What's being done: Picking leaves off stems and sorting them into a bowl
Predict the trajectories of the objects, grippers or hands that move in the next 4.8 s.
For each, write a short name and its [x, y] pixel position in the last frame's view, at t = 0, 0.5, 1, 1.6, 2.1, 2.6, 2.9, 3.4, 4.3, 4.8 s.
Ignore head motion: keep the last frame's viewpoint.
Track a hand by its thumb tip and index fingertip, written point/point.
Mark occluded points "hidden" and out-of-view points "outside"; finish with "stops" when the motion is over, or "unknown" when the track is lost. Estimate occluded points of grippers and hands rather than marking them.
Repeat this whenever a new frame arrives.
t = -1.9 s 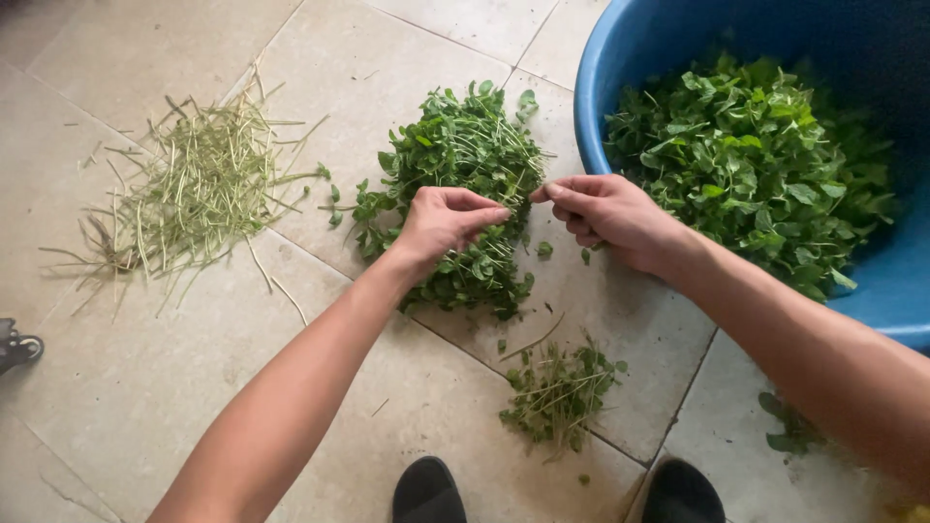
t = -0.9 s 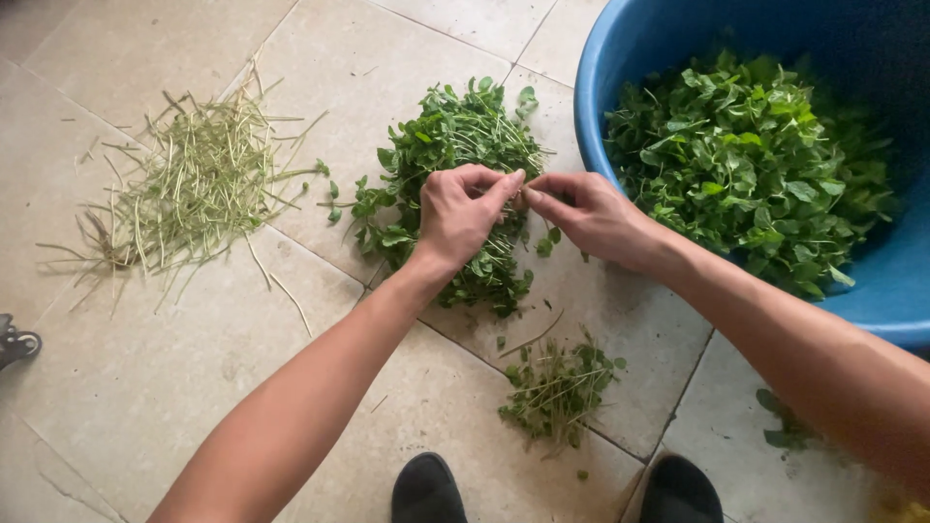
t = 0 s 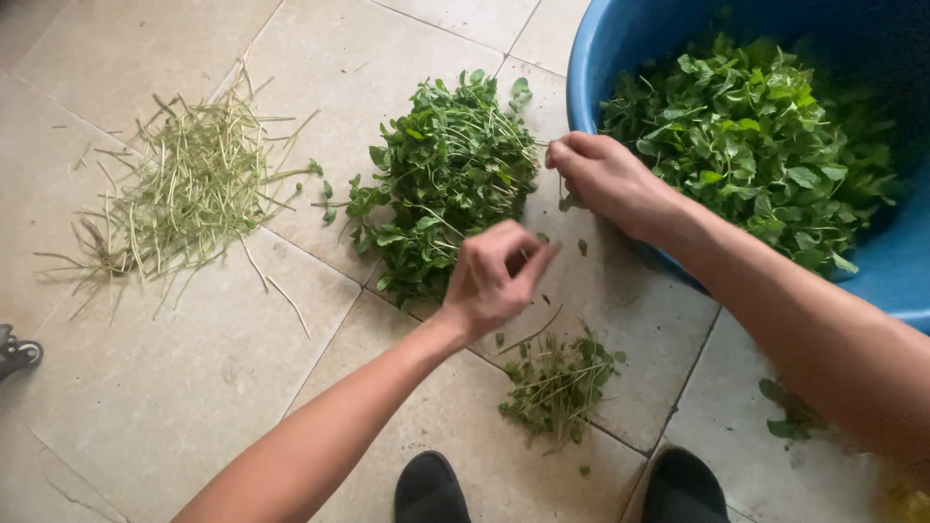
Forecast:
handful of mint leaves: [573, 195] [601, 198] [596, 212] [571, 188] [571, 176] [563, 200] [558, 191] [588, 194] [570, 200] [556, 168]
small mint sprig: hidden hidden [479, 240] [517, 180] [520, 187] [523, 164] [516, 166] [546, 338] hidden hidden
leafy mint sprig: hidden hidden hidden hidden hidden hidden hidden hidden [486, 177] [504, 185]
left hand: [556, 245]/[543, 261] [461, 294]/[458, 290] [467, 234]/[469, 234] [516, 204]/[513, 187] [510, 202]/[509, 191] [516, 151]/[504, 145] [515, 145]/[505, 137] [534, 361]/[534, 342] [461, 189]/[459, 177] [494, 210]/[492, 194]
right hand: [553, 149]/[547, 166] [557, 158]/[543, 169] [547, 179]/[541, 189] [531, 158]/[521, 164] [532, 186]/[533, 196] [524, 169]/[504, 169] [518, 160]/[504, 156] [565, 142]/[558, 159] [537, 165]/[526, 174] [512, 169]/[517, 179]

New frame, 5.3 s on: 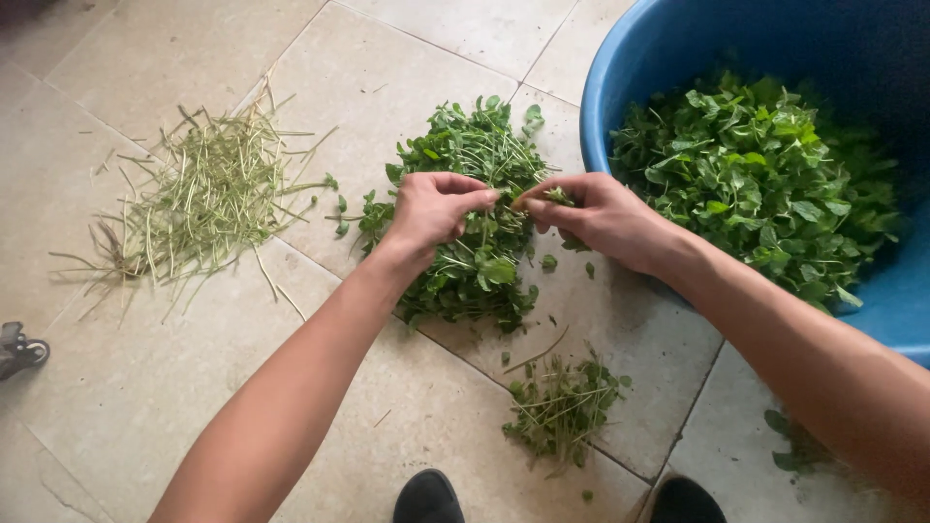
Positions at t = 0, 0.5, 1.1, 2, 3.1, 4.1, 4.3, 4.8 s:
handful of mint leaves: [570, 218] [556, 224] [562, 226] [566, 229] [596, 211] [523, 212] [528, 201] [532, 180]
leafy mint sprig: [507, 203] [518, 206] [524, 201] [526, 200] hidden hidden hidden hidden
leafy mint sprig: hidden hidden hidden hidden hidden [473, 214] [450, 186] [482, 195]
left hand: [492, 199]/[486, 190] [509, 185]/[496, 179] [512, 172]/[502, 165] [502, 155]/[494, 155] [485, 299]/[486, 303] [475, 185]/[466, 173] [444, 130]/[434, 128] [474, 158]/[465, 155]
right hand: [526, 210]/[521, 217] [518, 213]/[513, 210] [529, 200]/[519, 196] [533, 196]/[526, 202] [569, 178]/[567, 190] [475, 233]/[490, 205] [496, 198]/[496, 197] [487, 171]/[484, 180]

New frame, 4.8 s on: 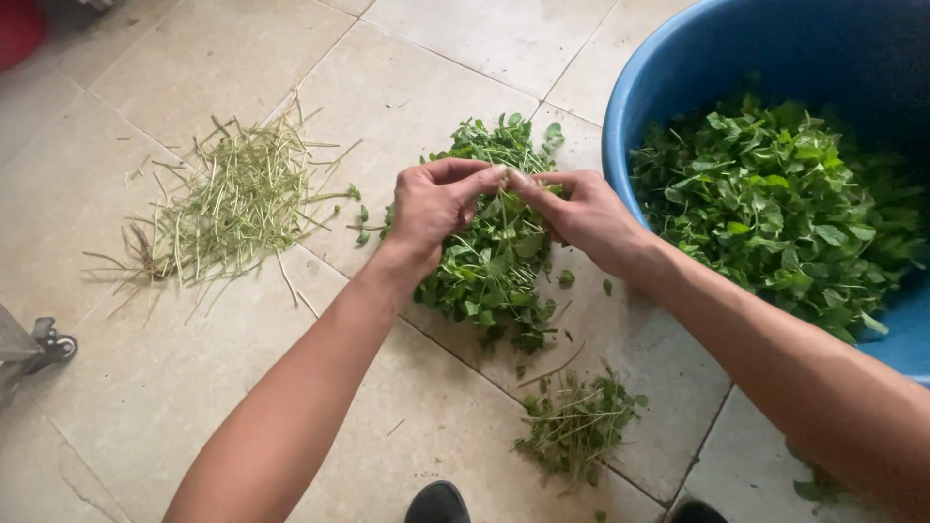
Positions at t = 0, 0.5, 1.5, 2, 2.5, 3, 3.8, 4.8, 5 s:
handful of mint leaves: [557, 193] [553, 201] [571, 205] [576, 228] [607, 216] [612, 234] [592, 200] [589, 224] [573, 209]
leafy mint sprig: [507, 206] [524, 211] [516, 212] [537, 209] [576, 355] hidden hidden hidden hidden
long mint sprig: hidden hidden hidden hidden hidden [516, 227] [546, 200] [525, 230] [536, 232]
left hand: [500, 171]/[491, 168] [512, 178]/[498, 164] [494, 166]/[482, 161] [521, 168]/[507, 164] [573, 367]/[565, 346] [508, 238]/[511, 234] [540, 202]/[548, 192] [502, 179]/[503, 171] [514, 177]/[512, 171]
right hand: [514, 184]/[509, 192] [524, 199]/[516, 204] [546, 209]/[537, 209] [544, 207]/[534, 212] [613, 167]/[604, 182] [585, 195]/[580, 206] [550, 160]/[540, 162] [545, 213]/[534, 204] [526, 204]/[519, 204]

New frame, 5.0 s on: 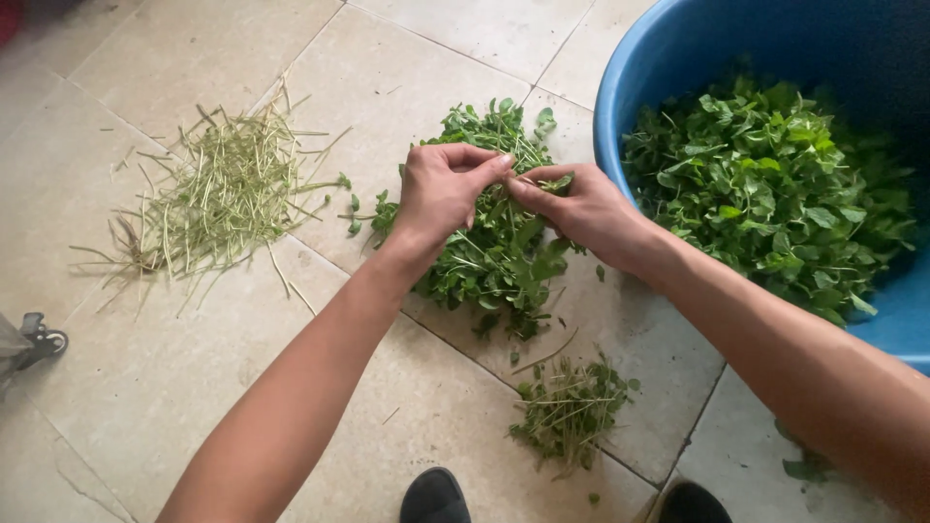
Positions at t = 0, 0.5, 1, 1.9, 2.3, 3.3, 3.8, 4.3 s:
handful of mint leaves: [561, 196] [566, 196] [557, 185] [566, 188] [559, 187] [632, 178] [653, 191] [623, 209]
long mint sprig: [525, 221] [527, 203] [523, 181] [449, 129] [481, 138] hidden hidden hidden
left hand: [501, 165]/[500, 159] [500, 154]/[490, 143] [501, 149]/[497, 142] [423, 87]/[418, 86] [473, 104]/[465, 117] [563, 290]/[559, 292] [541, 243]/[544, 252] [537, 171]/[527, 167]
right hand: [514, 192]/[507, 192] [536, 159]/[529, 181] [512, 177]/[514, 187] [528, 185]/[511, 163] [505, 173]/[496, 178] [649, 118]/[633, 137] [647, 123]/[635, 139] [577, 183]/[568, 195]

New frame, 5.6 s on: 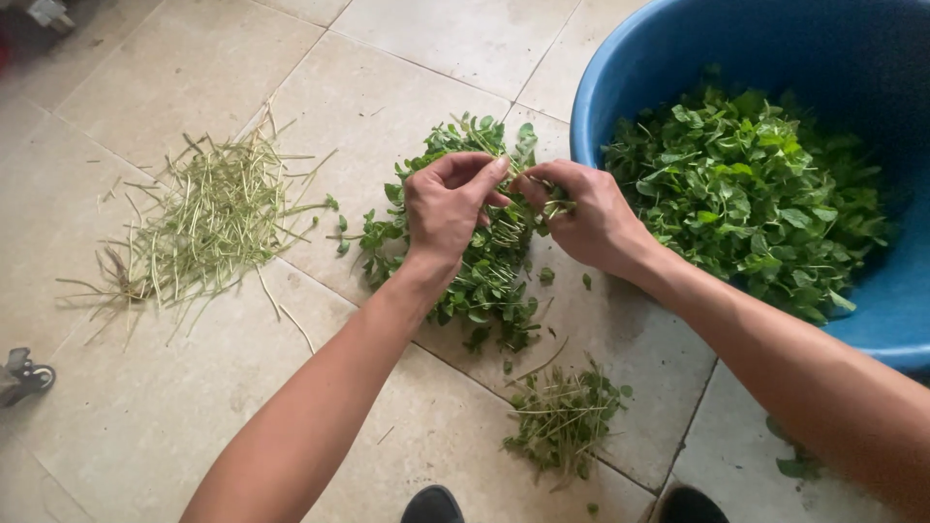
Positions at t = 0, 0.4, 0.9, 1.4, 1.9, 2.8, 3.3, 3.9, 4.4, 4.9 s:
handful of mint leaves: [555, 208] [598, 194] [597, 206] [597, 221] [560, 221] [571, 214] [567, 218] [591, 215] [598, 224] [585, 223]
small mint sprig: [519, 177] [547, 275] hidden hidden hidden hidden hidden hidden hidden hidden
leafy mint sprig: hidden hidden hidden [531, 216] [531, 200] [529, 204] [523, 167] hidden hidden hidden
long mint sprig: hidden hidden hidden hidden hidden hidden hidden hidden [478, 258] [527, 214]
left hand: [502, 162]/[492, 161] [545, 278]/[546, 267] [539, 315]/[529, 314] [522, 219]/[521, 212] [514, 180]/[503, 173] [517, 165]/[500, 166] [516, 151]/[501, 156] [523, 333]/[518, 332] [457, 252]/[463, 256] [507, 232]/[510, 220]
right hand: [523, 187]/[517, 184] [573, 153]/[567, 167] [567, 167]/[563, 184] [556, 199]/[554, 215] [523, 204]/[517, 212] [535, 186]/[532, 199] [540, 191]/[537, 198] [586, 160]/[576, 171] [570, 178]/[562, 187] [542, 186]/[537, 187]

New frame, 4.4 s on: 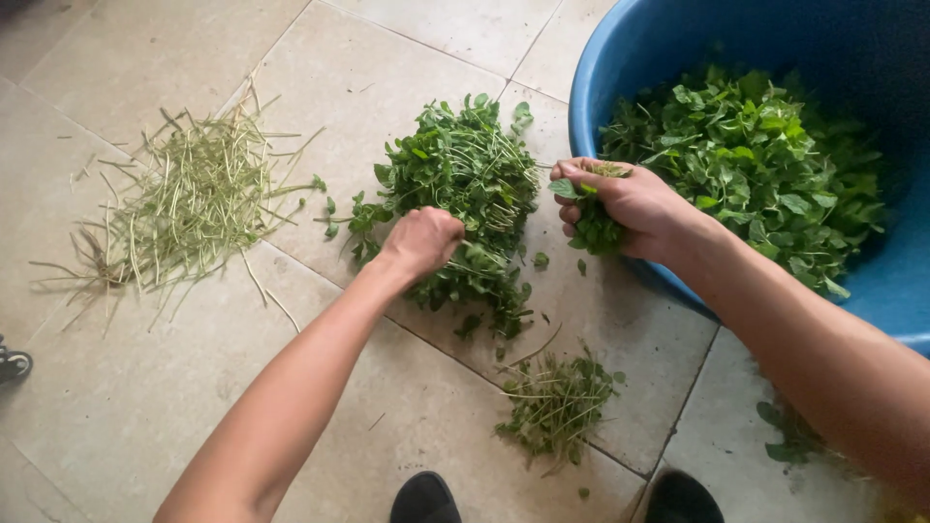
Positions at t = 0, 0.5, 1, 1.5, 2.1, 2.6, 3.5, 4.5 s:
handful of mint leaves: [594, 211] [581, 210] [564, 208] [559, 217] [566, 232] [568, 193] [545, 187] [595, 208]
long mint sprig: [469, 244] [521, 199] [518, 201] [498, 209] [483, 165] [480, 154] [516, 175] hidden
left hand: [448, 238]/[454, 242] [499, 219]/[502, 206] [488, 205]/[495, 203] [484, 178]/[472, 178] [467, 139]/[455, 149] [469, 129]/[458, 144] [509, 164]/[501, 162] [483, 280]/[493, 281]
right hand: [566, 162]/[557, 172] [537, 171]/[532, 171] [535, 217]/[536, 222] [513, 204]/[505, 215] [512, 211]/[505, 221] [537, 162]/[538, 185] [514, 182]/[512, 187] [561, 166]/[550, 176]

